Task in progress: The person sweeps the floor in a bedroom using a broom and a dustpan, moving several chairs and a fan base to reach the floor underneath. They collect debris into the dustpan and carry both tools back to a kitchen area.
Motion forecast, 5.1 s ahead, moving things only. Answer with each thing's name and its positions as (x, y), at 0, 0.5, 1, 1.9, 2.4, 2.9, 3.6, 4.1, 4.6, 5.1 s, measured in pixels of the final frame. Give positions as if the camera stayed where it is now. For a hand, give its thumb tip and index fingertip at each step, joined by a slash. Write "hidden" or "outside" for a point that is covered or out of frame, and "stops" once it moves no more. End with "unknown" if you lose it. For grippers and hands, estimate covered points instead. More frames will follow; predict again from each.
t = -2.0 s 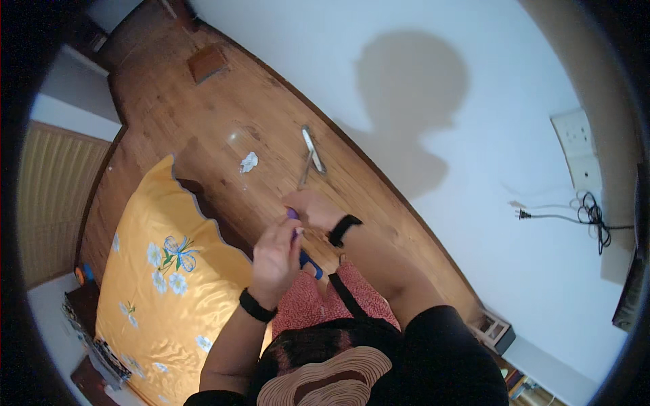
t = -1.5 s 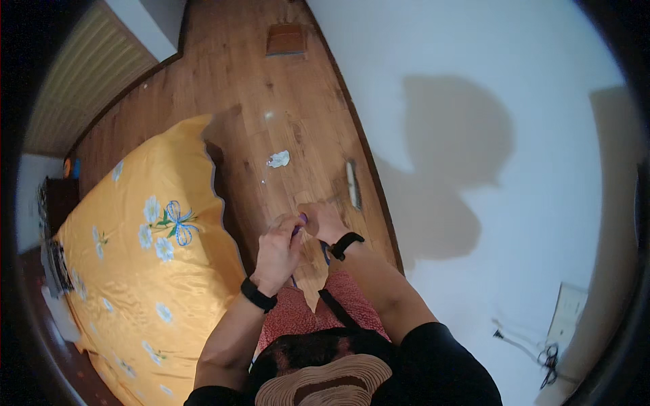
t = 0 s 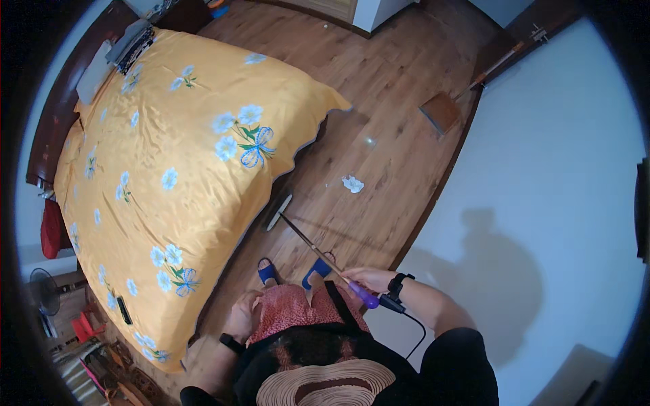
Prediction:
broom with purple grip: (311, 246) (335, 212) (399, 184) (426, 185) (407, 220) (431, 144) (403, 84) (384, 64) (404, 48) (324, 32)
large crumpled white tissue: (352, 184) (352, 184) (358, 188) (392, 172) (435, 146) (435, 146) (435, 146) (435, 146) (435, 146) hidden
left hand: (260, 305)/(260, 297) (257, 307)/(257, 298) (243, 306)/(242, 298) (246, 300)/(248, 292) (231, 290)/(231, 284) (231, 221)/(233, 214) (268, 143)/(270, 139) (306, 104)/(305, 102) (301, 108)/(302, 109) (269, 75)/(257, 80)
right hand: (347, 278)/(340, 278) (395, 226)/(388, 220) (457, 207)/(448, 200) (469, 197)/(464, 193) (458, 215)/(452, 214) (475, 168)/(470, 163) (458, 113)/(450, 109) (426, 69)/(422, 72) (453, 55)/(449, 56) (368, 18)/(358, 20)

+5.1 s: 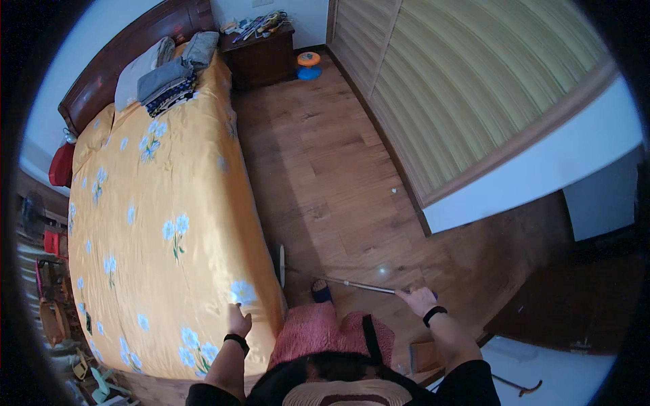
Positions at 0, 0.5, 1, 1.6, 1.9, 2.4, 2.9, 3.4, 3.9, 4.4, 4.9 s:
broom with purple grip: (347, 283) (320, 261) (287, 215) (338, 197) (306, 184) (282, 180) (254, 142) (272, 121) (333, 121) (356, 157) (293, 81)
left hand: (251, 314)/(239, 304) (245, 296)/(217, 275) (246, 299)/(218, 280) (251, 248)/(236, 227) (229, 210)/(216, 189) (218, 183)/(209, 159) (217, 180)/(207, 161) (219, 184)/(210, 162) (215, 179)/(212, 162) (222, 185)/(221, 182) (210, 204)/(209, 200)
right hand: (410, 298)/(398, 291) (357, 252)/(345, 252) (325, 228)/(320, 225) (416, 224)/(413, 221) (357, 180)/(352, 179) (319, 168)/(319, 171) (268, 146)/(266, 146) (304, 136)/(305, 134) (349, 154)/(352, 154) (386, 192)/(392, 193) (309, 94)/(310, 96)

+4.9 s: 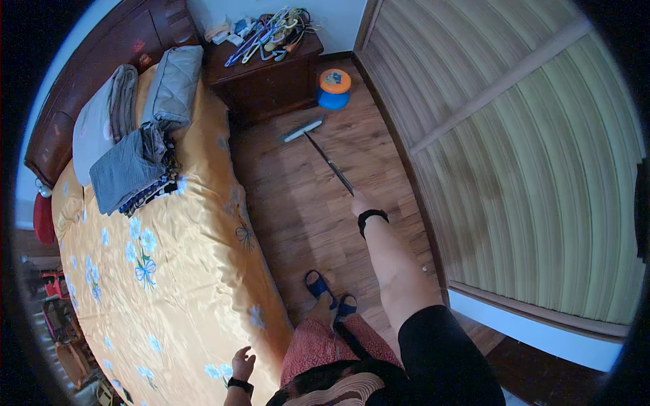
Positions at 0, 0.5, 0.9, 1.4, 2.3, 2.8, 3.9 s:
broom with purple grip: (331, 165) (426, 270) (438, 361) (365, 289) (417, 355) (426, 371) (390, 130)
left hand: (254, 356)/(249, 347) (262, 350)/(259, 341) (272, 337)/(271, 327) (249, 326)/(248, 315) (270, 318)/(273, 311) (264, 304)/(267, 295) (228, 218)/(230, 213)
right hand: (357, 198)/(356, 195) (443, 313)/(442, 307) (442, 398)/(444, 390) (392, 340)/(389, 328) outside/(423, 398) outside (420, 177)/(417, 164)

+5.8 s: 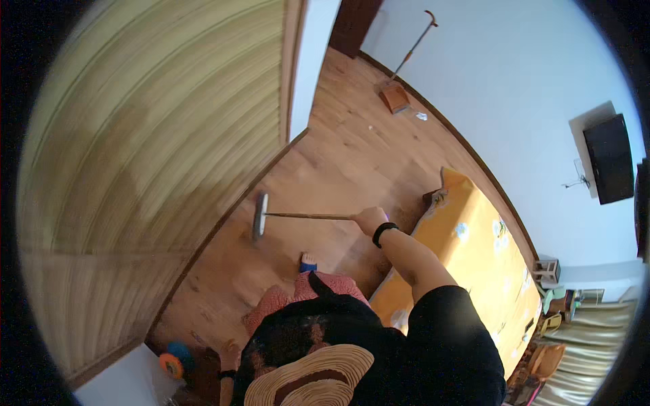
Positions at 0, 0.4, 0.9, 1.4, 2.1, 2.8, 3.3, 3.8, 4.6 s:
broom with purple grip: (310, 216) (382, 157) (386, 122) (411, 115) (456, 111) (443, 119) (427, 82) (449, 99) (429, 76)
large crumpled white tissue: (421, 116) (421, 116) (421, 116) (421, 116) (421, 116) (421, 116) (421, 116) (421, 116) (403, 93)
left hand: (224, 347)/(229, 345) (224, 290)/(224, 291) (255, 164)/(255, 164) (304, 123)/(302, 123) (393, 22)/(395, 19) (431, 23)/(431, 22) (435, 26)/(434, 26) (431, 24)/(430, 22) (437, 28)/(436, 27)
right hand: (358, 222)/(349, 220) (412, 179)/(411, 180) (415, 152)/(413, 150) (441, 133)/(438, 133) (460, 129)/(460, 131) (426, 111)/(424, 115) (416, 76)/(413, 83) (438, 97)/(436, 101) (427, 80)/(425, 85)

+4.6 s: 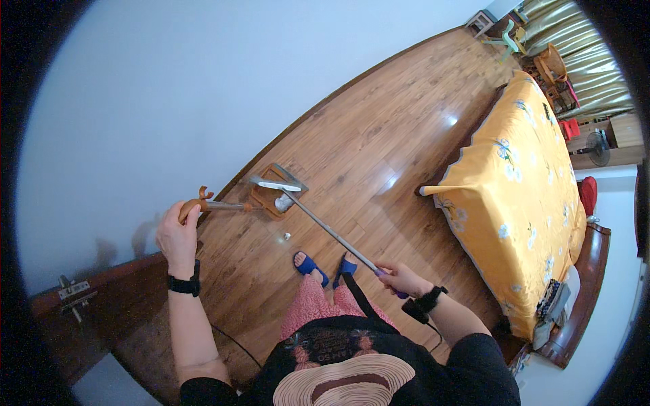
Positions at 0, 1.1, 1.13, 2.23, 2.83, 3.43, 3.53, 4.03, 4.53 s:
broom with purple grip: (327, 229) (327, 243) (330, 243) (331, 228) (322, 309) (316, 301) (316, 315) (359, 274) (331, 326)
orange long-handled dustpan: (274, 193) (269, 205) (268, 205) (255, 266) (267, 263) (264, 272) (264, 271) (265, 271) (271, 267)
large crumpled white tissue: (283, 203) (275, 214) (275, 214) (266, 277) (274, 282) (270, 289) (269, 288) (271, 288) (277, 284)
left hand: (196, 207)/(187, 204) (185, 245)/(174, 241) (184, 246)/(173, 242) (205, 365)/(196, 364) (225, 370)/(215, 370) (221, 382)/(211, 381) (220, 383)/(211, 381) (225, 386)/(214, 383) (221, 378)/(209, 375)
right hand: (378, 279)/(374, 270) (381, 292)/(377, 282) (382, 290)/(378, 281) (378, 258)/(375, 252) (383, 324)/(375, 317) (359, 325)/(356, 317) (366, 333)/(362, 324) (386, 315)/(385, 306) (386, 351)/(381, 344)

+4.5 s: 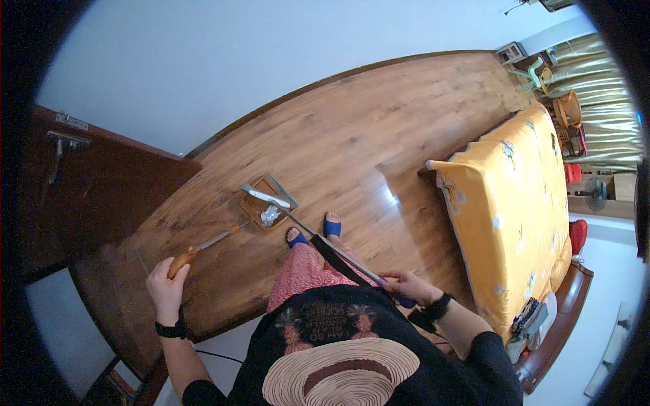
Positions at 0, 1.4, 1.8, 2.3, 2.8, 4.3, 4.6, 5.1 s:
broom with purple grip: (327, 243) (381, 167) (338, 222) (329, 184) (290, 235) (299, 208) (379, 177) (423, 229)
orange long-handled dustpan: (265, 203) (267, 202) (267, 202) (244, 217) (218, 232) (227, 235) (241, 221) (273, 193)
large crumpled white tissue: (270, 214) (270, 214) (270, 213) (252, 225) (228, 236) (239, 235) (254, 227) (287, 201)
left hand: (185, 267)/(173, 260) (187, 268)/(175, 261) (186, 268)/(174, 261) (175, 290)/(167, 290) (173, 302)/(165, 303) (171, 338)/(169, 345) (159, 311)/(153, 318) (147, 259)/(138, 266)
right hand: (382, 282)/(376, 277) (383, 198)/(382, 198) (367, 257)/(364, 253) (355, 228)/(355, 222) (346, 261)/(343, 257) (365, 237)/(361, 231) (383, 227)/(386, 220) (400, 248)/(400, 250)

